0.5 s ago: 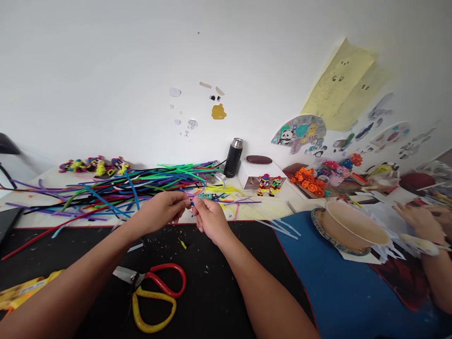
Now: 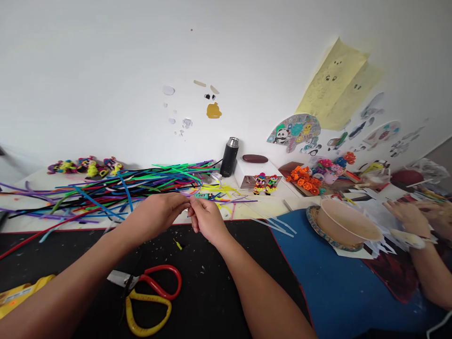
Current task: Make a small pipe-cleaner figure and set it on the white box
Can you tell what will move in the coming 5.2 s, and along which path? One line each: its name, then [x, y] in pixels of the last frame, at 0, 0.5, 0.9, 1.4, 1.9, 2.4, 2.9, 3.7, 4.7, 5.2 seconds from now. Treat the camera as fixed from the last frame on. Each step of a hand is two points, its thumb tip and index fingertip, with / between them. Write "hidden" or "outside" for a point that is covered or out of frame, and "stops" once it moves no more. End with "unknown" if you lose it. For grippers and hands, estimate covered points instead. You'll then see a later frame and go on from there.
small folded blue pipe-cleaner piece: hidden hidden hidden [188, 203] [185, 202] [185, 205] [185, 207] [198, 235] stops
long blue pipe cleaner: [128, 192] [128, 192] [128, 192] [128, 192] [128, 192] [128, 192] [128, 192] [128, 192] [128, 192] [130, 201]
left hand: [188, 204]/[187, 211] [189, 205]/[185, 215] [190, 203]/[186, 212] [190, 200]/[179, 213] [189, 195]/[183, 207] [185, 206]/[186, 213] [186, 210]/[183, 211] [199, 228]/[200, 229] [189, 216]/[189, 217] [122, 202]/[140, 197]
right hand: [190, 194]/[190, 214] [190, 197]/[190, 217] [191, 194]/[193, 214] [193, 192]/[195, 212] [193, 192]/[195, 213] [187, 197]/[190, 217] [220, 177]/[216, 195] [211, 180]/[208, 199] [203, 185]/[202, 204] [201, 187]/[201, 206]

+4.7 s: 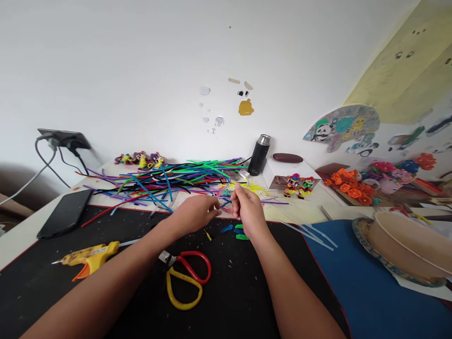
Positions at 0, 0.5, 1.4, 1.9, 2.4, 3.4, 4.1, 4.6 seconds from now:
long blue pipe cleaner: [169, 185] [170, 190] [164, 166] [162, 141] [126, 148] [202, 198] [240, 185] [214, 180]
left hand: [218, 210]/[218, 210] [164, 190]/[177, 187] [168, 159]/[172, 156] [135, 129]/[143, 131] [132, 123]/[135, 105] [219, 200]/[227, 190] [172, 191]/[175, 190] [218, 182]/[222, 186]
right hand: [234, 181]/[232, 199] [232, 183]/[230, 201] [224, 187]/[222, 206] [216, 191]/[208, 204] [210, 196]/[204, 210] [206, 200]/[206, 213] [254, 175]/[237, 184] [236, 179]/[223, 194]

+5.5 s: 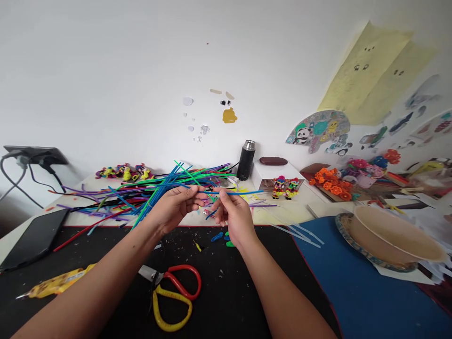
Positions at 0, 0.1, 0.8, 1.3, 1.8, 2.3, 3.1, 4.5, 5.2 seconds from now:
long blue pipe cleaner: [215, 193] [215, 193] [216, 188] [213, 188] [216, 186] [210, 197] [206, 209] [192, 209] [191, 191]
left hand: [201, 188]/[203, 190] [204, 190]/[206, 193] [178, 177]/[187, 176] [166, 174]/[173, 171] [183, 184]/[183, 179] [205, 193]/[207, 195] [194, 184]/[196, 191] [200, 195]/[193, 199] [196, 185]/[190, 187]
right hand: [221, 189]/[214, 192] [224, 188]/[215, 191] [230, 185]/[222, 189] [228, 186]/[220, 191] [240, 180]/[230, 184] [218, 191]/[214, 205] [213, 195]/[209, 209] [190, 214]/[195, 230] [194, 210]/[202, 222]

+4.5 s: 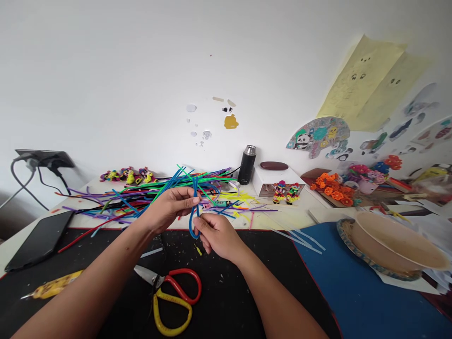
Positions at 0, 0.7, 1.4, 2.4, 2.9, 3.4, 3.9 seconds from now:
long blue pipe cleaner: [194, 213] [194, 195] [193, 194] [194, 212] [202, 222] stops
left hand: [202, 199]/[195, 203] [198, 189]/[193, 191] [198, 189]/[193, 191] [198, 196]/[192, 203] [208, 208]/[201, 213] [207, 207]/[199, 215] [205, 207]/[206, 214]
right hand: [192, 218]/[197, 234] [196, 214]/[204, 225] [199, 213]/[200, 223] [199, 210]/[197, 222] [199, 212]/[200, 220] [199, 210]/[201, 219] [200, 210]/[198, 217]

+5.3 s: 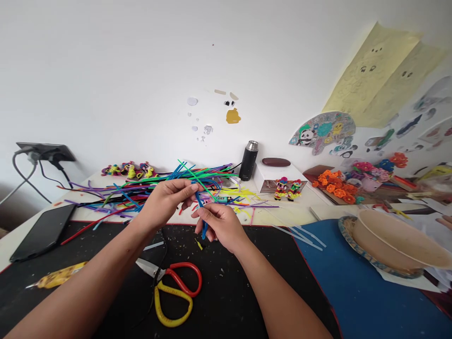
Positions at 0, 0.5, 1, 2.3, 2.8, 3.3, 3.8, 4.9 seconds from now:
long blue pipe cleaner: [202, 213] [193, 198] [192, 200] [194, 193] [195, 191] [183, 185] [193, 193] [191, 189]
left hand: [199, 186]/[197, 196] [189, 176]/[189, 180] [193, 183]/[191, 191] [191, 179]/[191, 185] [206, 199]/[206, 204] [188, 180]/[187, 187] [202, 191]/[194, 199] [201, 187]/[197, 196]
right hand: [197, 207]/[192, 218] [195, 211]/[190, 224] [193, 210]/[186, 224] [201, 204]/[193, 218] [202, 203]/[199, 219] [208, 197]/[199, 211] [199, 208]/[199, 206] [205, 201]/[198, 212]

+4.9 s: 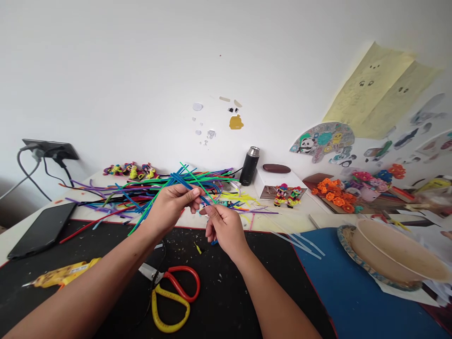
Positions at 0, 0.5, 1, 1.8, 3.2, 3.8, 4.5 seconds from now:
left hand: [204, 191]/[200, 199] [201, 188]/[198, 195] [201, 187]/[199, 193] [209, 195]/[205, 201] [183, 175]/[184, 177] [199, 190]/[196, 196] [198, 187]/[196, 192]

